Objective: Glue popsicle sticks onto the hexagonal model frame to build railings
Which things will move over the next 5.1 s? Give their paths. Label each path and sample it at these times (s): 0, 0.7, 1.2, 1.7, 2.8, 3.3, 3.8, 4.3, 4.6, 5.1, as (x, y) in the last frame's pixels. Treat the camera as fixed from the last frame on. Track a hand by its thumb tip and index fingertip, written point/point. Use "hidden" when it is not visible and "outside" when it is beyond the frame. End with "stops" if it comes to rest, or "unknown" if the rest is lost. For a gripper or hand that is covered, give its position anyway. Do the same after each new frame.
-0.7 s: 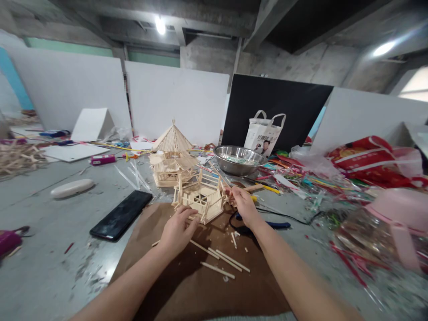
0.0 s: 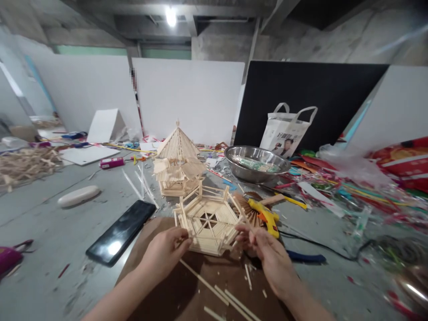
hexagonal wooden model frame: (209, 220) (208, 218) (207, 220) (207, 221) (207, 221) (207, 221) (207, 222) (206, 224) (206, 226) (205, 232)
thin wooden stick: (255, 225) (256, 213) (250, 216) (252, 215) (254, 221) (252, 224) (247, 206) (240, 215) (253, 208) (246, 228)
left hand: (189, 239)/(189, 244) (187, 243)/(193, 244) (187, 247)/(191, 249) (186, 248)/(190, 244) (180, 226)/(178, 205) (181, 229)/(178, 206) (173, 229)/(173, 220) (177, 235)/(181, 225) (177, 232)/(180, 225) (185, 239)/(188, 232)
right hand: (256, 229)/(252, 243) (257, 227)/(252, 239) (259, 229)/(254, 239) (260, 230)/(254, 238) (259, 237)/(253, 243) (257, 234)/(249, 238) (262, 233)/(258, 241) (249, 236)/(250, 237) (253, 233)/(247, 240) (250, 238)/(247, 240)

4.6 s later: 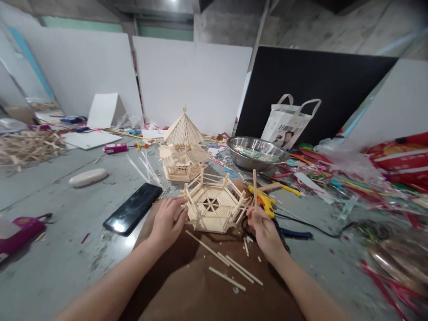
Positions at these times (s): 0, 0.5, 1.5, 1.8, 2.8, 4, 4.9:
thin wooden stick: (255, 190) (248, 207) (246, 223) (243, 218) (230, 219) (230, 210) (226, 211)
left hand: (186, 209)/(188, 204) (194, 214)/(196, 209) (194, 211)/(191, 222) (191, 210)/(189, 221) (197, 211)/(192, 223) (196, 211)/(201, 204) (202, 208)/(204, 206)
right hand: (254, 211)/(248, 218) (251, 215)/(248, 218) (246, 226)/(247, 221) (249, 224)/(247, 218) (247, 226)/(245, 223) (252, 217)/(248, 213) (252, 215)/(248, 212)

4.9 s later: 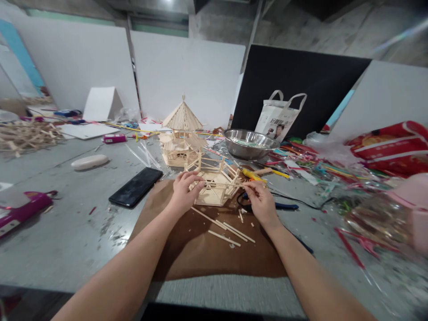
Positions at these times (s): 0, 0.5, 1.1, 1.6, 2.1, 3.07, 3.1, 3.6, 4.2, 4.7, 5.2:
thin wooden stick: (224, 185) (222, 183) (217, 183) (216, 182) (215, 182) (215, 183) (215, 183) (216, 183) (216, 184) (215, 184) (220, 192)
left hand: (202, 182)/(203, 182) (201, 183)/(202, 183) (201, 182)/(202, 183) (200, 184)/(201, 182) (201, 184)/(203, 181) (201, 184)/(203, 182) (201, 184)/(203, 182) (201, 183)/(202, 183) (201, 183)/(202, 183) (201, 183)/(202, 182) (217, 199)/(221, 188)
right hand: (246, 187)/(243, 185) (242, 186)/(238, 183) (230, 185)/(227, 183) (228, 185)/(226, 183) (228, 186)/(225, 183) (230, 187)/(226, 182) (230, 186)/(226, 182) (229, 187)/(225, 183) (228, 187)/(226, 183) (228, 187)/(226, 183) (225, 197)/(221, 191)

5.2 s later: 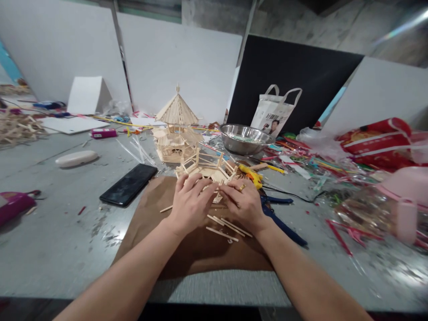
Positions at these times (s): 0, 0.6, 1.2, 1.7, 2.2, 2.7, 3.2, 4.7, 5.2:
thin wooden stick: (218, 188) (217, 194) (227, 194) (229, 198) (228, 199) (229, 193) (227, 182) (236, 183) (236, 184)
yellow glue gun: (251, 175) (251, 175) (254, 177) (253, 173) (246, 163) (244, 168) stops
dark blue cutting pliers: (268, 204) (268, 204) (268, 204) (268, 204) (268, 204) (274, 205) (284, 202) (233, 201) (235, 202)
left hand: (215, 195)/(219, 185) (213, 198)/(212, 197) (210, 198)/(209, 205) (212, 200)/(211, 207) (212, 200)/(210, 208) (212, 198)/(211, 204) (212, 193)/(212, 196) (215, 201)/(217, 204) (214, 200)/(214, 209)
right hand: (223, 193)/(219, 188) (221, 198)/(217, 193) (261, 181)/(260, 181) (252, 180)/(256, 178) (248, 164)/(245, 166) (266, 217)/(268, 194) (300, 211)/(288, 198) (235, 215)/(231, 195) (236, 216)/(232, 197)

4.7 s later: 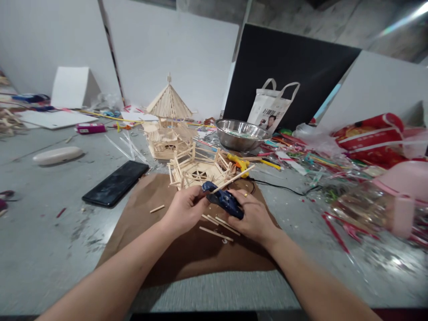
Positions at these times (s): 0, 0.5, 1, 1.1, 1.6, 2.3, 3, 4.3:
left hand: (208, 199)/(211, 202) (208, 198)/(207, 208) (209, 198)/(207, 212) (210, 197)/(207, 212) (211, 196)/(211, 204) (214, 197)/(219, 202) (216, 200)/(219, 210) (215, 198)/(215, 205)
right hand: (230, 214)/(226, 193) (231, 214)/(227, 195) (231, 215)/(228, 198) (231, 216)/(228, 199) stops

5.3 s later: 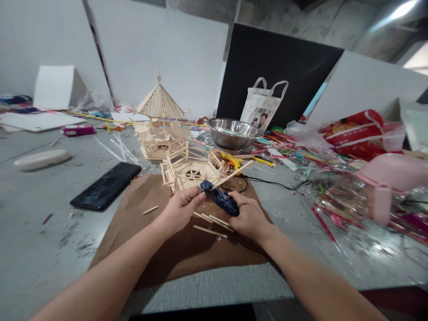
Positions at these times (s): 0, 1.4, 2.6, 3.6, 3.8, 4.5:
thin wooden stick: (229, 177) (228, 176) (216, 198) (215, 205) (216, 205) (210, 204)
dark blue cutting pliers: (222, 199) (221, 197) (265, 197) stops
left hand: (207, 195)/(205, 205) (205, 193)/(203, 205) (210, 200)/(207, 213) (213, 206)/(202, 220) stops
right hand: (226, 213)/(222, 200) (226, 212)/(220, 193) (229, 198)/(221, 188) (219, 207)/(223, 206) (219, 208)/(224, 208) (228, 201)/(228, 204)

